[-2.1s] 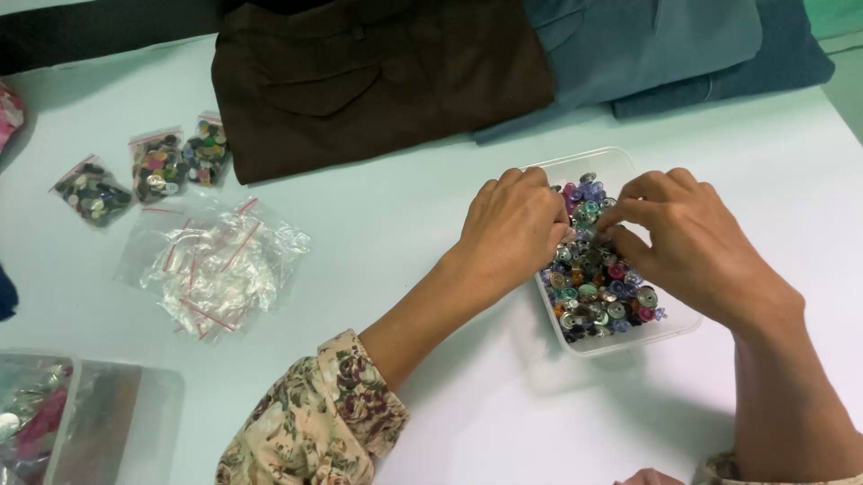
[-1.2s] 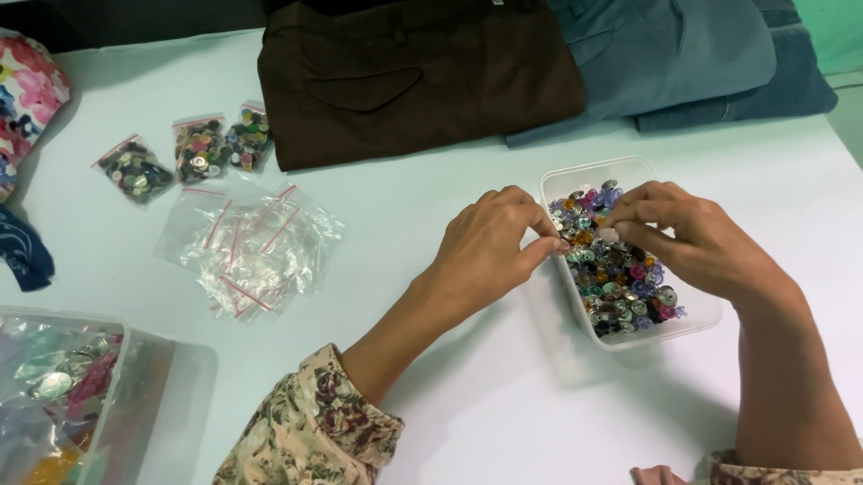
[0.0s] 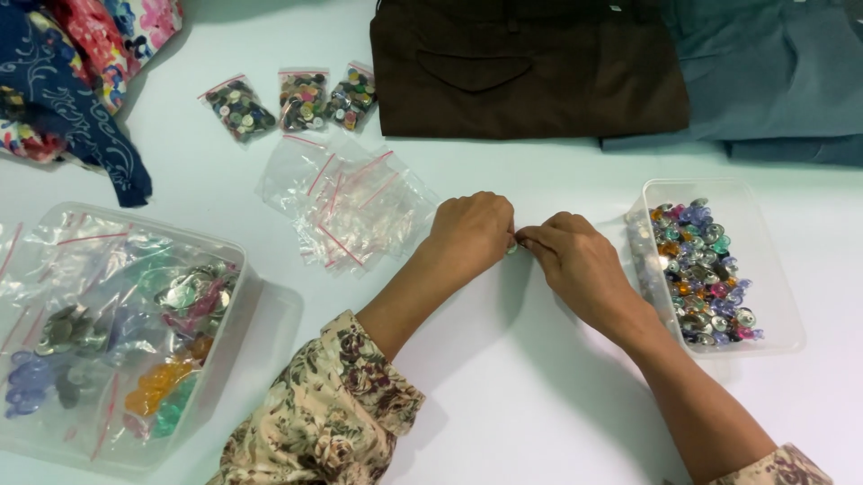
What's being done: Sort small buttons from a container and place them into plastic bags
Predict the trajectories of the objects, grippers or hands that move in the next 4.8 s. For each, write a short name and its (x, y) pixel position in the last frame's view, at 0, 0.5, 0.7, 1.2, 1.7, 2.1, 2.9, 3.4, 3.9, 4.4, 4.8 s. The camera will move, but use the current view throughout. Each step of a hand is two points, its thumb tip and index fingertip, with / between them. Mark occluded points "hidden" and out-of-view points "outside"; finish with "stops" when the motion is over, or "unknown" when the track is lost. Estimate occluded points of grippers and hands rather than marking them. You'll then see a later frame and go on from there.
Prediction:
brown metal button: (529, 251) (508, 245) (500, 243) (500, 243) (500, 243) (500, 243) (500, 243) (503, 243) (506, 261) stops
brown metal button: hidden hidden hidden hidden hidden (717, 235) (524, 301) stops
left hand: (494, 236)/(495, 246) (546, 239)/(550, 225) (637, 256)/(635, 247) (651, 257)/(651, 248) (651, 254)/(648, 250) (679, 241)/(671, 221) (503, 307)/(494, 305) (496, 247)/(499, 234) (490, 257)/(486, 260) (491, 267)/(483, 262) (502, 311)/(489, 294)
right hand: (533, 240)/(525, 237) (608, 252)/(599, 235) (710, 243)/(691, 239) (709, 269)/(693, 266) (728, 268)/(702, 260) (710, 241)/(699, 233) (536, 301)/(536, 295) (528, 255)/(530, 239) (526, 256)/(528, 251) (528, 253)/(525, 243) (528, 300)/(527, 284)

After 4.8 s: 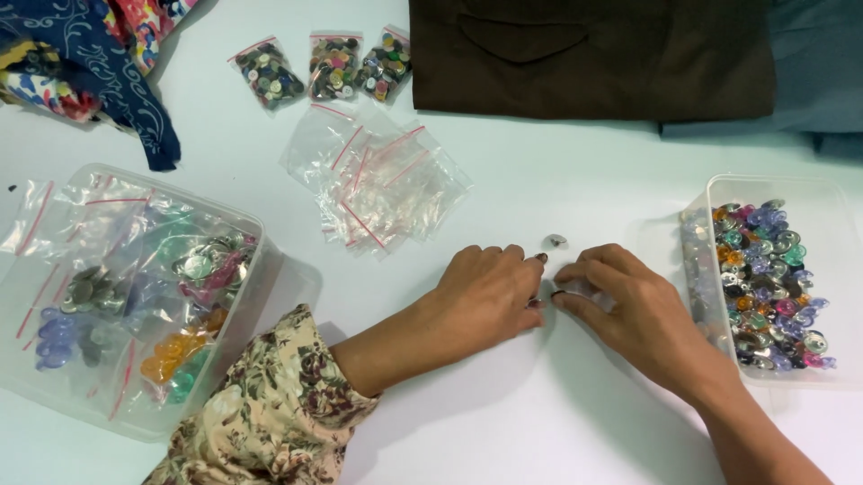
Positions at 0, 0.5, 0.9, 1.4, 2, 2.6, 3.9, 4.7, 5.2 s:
brown metal button: hidden hidden hidden hidden hidden hidden (783, 248) (764, 244) (755, 240)
left hand: (532, 311)/(520, 292) (533, 294)/(525, 278) (527, 264)/(526, 248) (530, 270)/(529, 245) (728, 309)/(726, 318) (710, 288)/(703, 302) (773, 250)/(769, 243) (763, 243)/(749, 240) (751, 233)/(751, 232)
right hand: (563, 303)/(563, 284) (572, 284)/(571, 269) (571, 260)/(562, 237) (574, 273)/(565, 244) (807, 327)/(781, 325) (787, 321)/(771, 329) (790, 253)/(785, 239) (774, 265)/(779, 253) (792, 255)/(800, 235)

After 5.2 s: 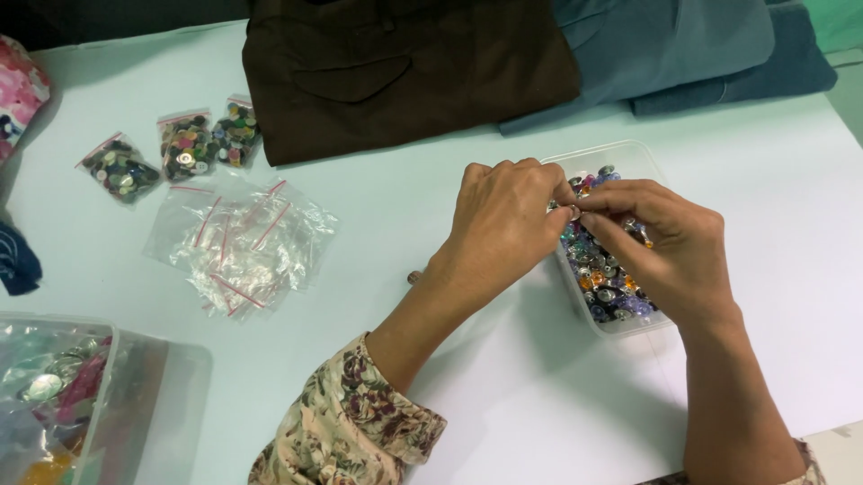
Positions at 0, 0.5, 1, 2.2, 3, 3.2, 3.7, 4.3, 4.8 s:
brown metal button: (569, 212) (494, 276) (438, 334) (428, 325) (434, 329) stops
brown metal button: (578, 213) (499, 277) (451, 318) (443, 318) (450, 320) stops
left hand: (561, 207)/(566, 205) (496, 277)/(480, 278) (430, 336)/(424, 336) (430, 341)/(421, 313) (438, 344)/(439, 306) (491, 333)/(493, 311) (596, 273)/(607, 264) (578, 246)/(586, 245) (579, 248)/(587, 257)
right hand: (585, 219)/(583, 202) (504, 279)/(495, 265) (454, 325)/(434, 301) (448, 324)/(424, 294) (478, 306)/(458, 280) (583, 273)/(571, 252) (664, 289)/(664, 280) (638, 253)/(634, 255) (660, 241)/(646, 251)

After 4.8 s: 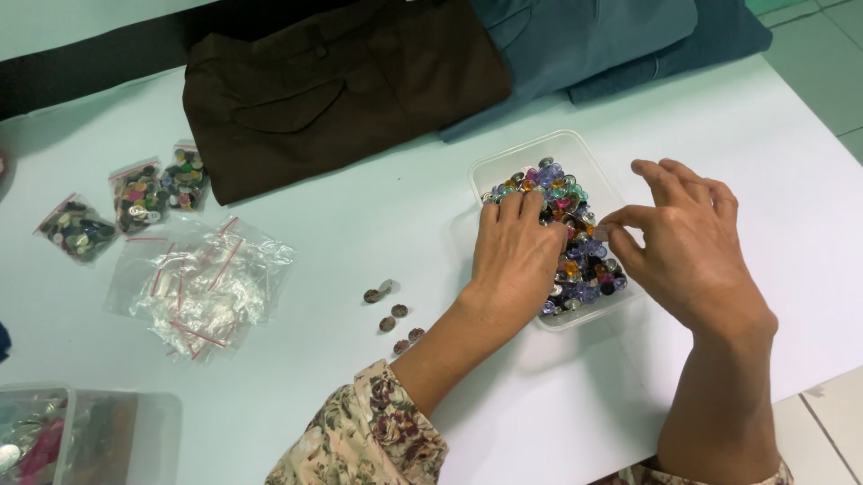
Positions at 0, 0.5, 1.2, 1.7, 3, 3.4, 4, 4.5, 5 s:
brown metal button: hidden hidden (422, 355) (424, 376) stops
brown metal button: (601, 232) (593, 230) (441, 331) (440, 354) (434, 362) (434, 361) (441, 365) stops
left hand: (541, 245)/(550, 253) (565, 266)/(559, 251) (417, 353)/(410, 354) (421, 373)/(406, 380) (403, 392)/(401, 379) (402, 391)/(402, 378) (392, 401)/(381, 392) (481, 314)/(508, 305) (535, 248)/(543, 249)
right hand: (612, 228)/(604, 240) (604, 229)/(595, 228) (446, 333)/(429, 317) (434, 360)/(433, 352) (428, 367)/(424, 351) (431, 367)/(423, 348) (438, 358)/(425, 343) (558, 264)/(544, 245) (611, 228)/(578, 200)

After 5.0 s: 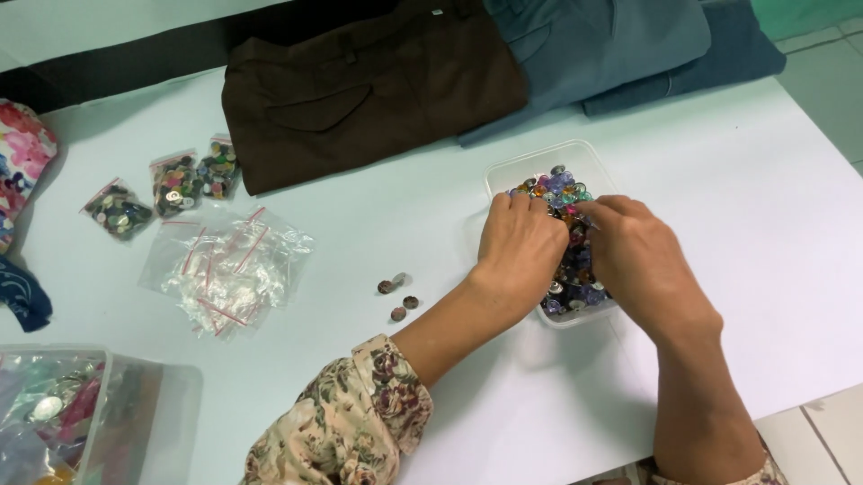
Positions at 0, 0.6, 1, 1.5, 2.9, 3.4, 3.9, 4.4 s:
brown metal button: hidden hidden hidden hidden (456, 226) (381, 254) (376, 267) (379, 268)
brown metal button: hidden hidden hidden hidden (579, 199) (416, 225) (420, 247) (422, 249)
left hand: (535, 249)/(543, 250) (537, 200)/(547, 204) (529, 212)/(544, 215) (546, 203)/(553, 210) (435, 224)/(451, 243) (374, 251)/(379, 245) (368, 265)/(367, 266) (371, 267)/(370, 263)
right hand: (607, 231)/(578, 204) (603, 211)/(579, 185) (604, 241)/(581, 235) (615, 218)/(593, 206) (567, 208)/(573, 195) (393, 239)/(401, 233) (395, 262)/(399, 256) (396, 263)/(399, 259)

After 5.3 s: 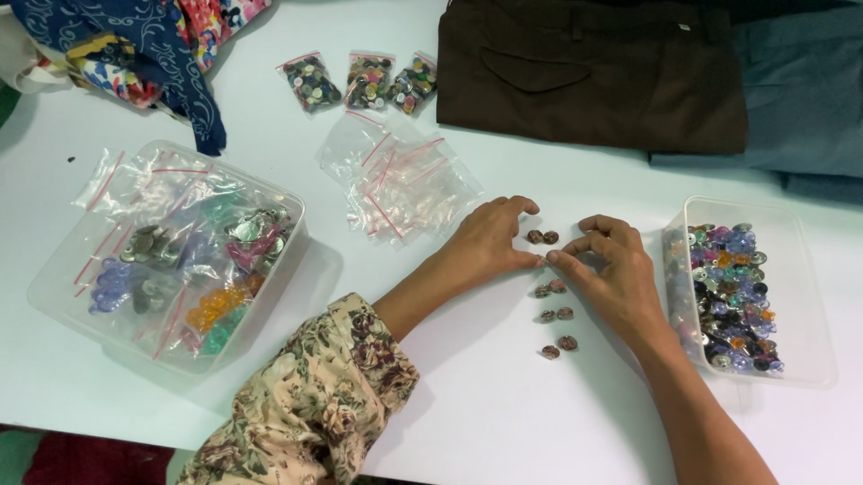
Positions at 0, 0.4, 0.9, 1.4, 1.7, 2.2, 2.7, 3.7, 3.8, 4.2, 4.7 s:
small clear zip bag: hidden hidden (425, 192) (444, 189) (421, 166) (436, 186) (539, 244) (579, 379) (570, 396) (559, 408) (521, 299)
left hand: (540, 264)/(531, 211) (543, 299)/(542, 206) (526, 314)/(542, 214) (446, 194)/(433, 167) (401, 158)/(392, 144) (418, 195)/(419, 133) (525, 255)/(514, 244) (561, 459)/(626, 364) (554, 480)/(617, 400) outside/(601, 419) (504, 344)/(540, 280)
right hand: (553, 256)/(566, 260) (551, 276)/(563, 264) (550, 292)/(562, 261) (508, 248)/(515, 222) (431, 182)/(433, 141) (440, 172)/(438, 161) (583, 275)/(576, 249) (572, 419)/(578, 429) (577, 438)/(582, 450) (573, 445)/(567, 409) (575, 369)/(598, 346)

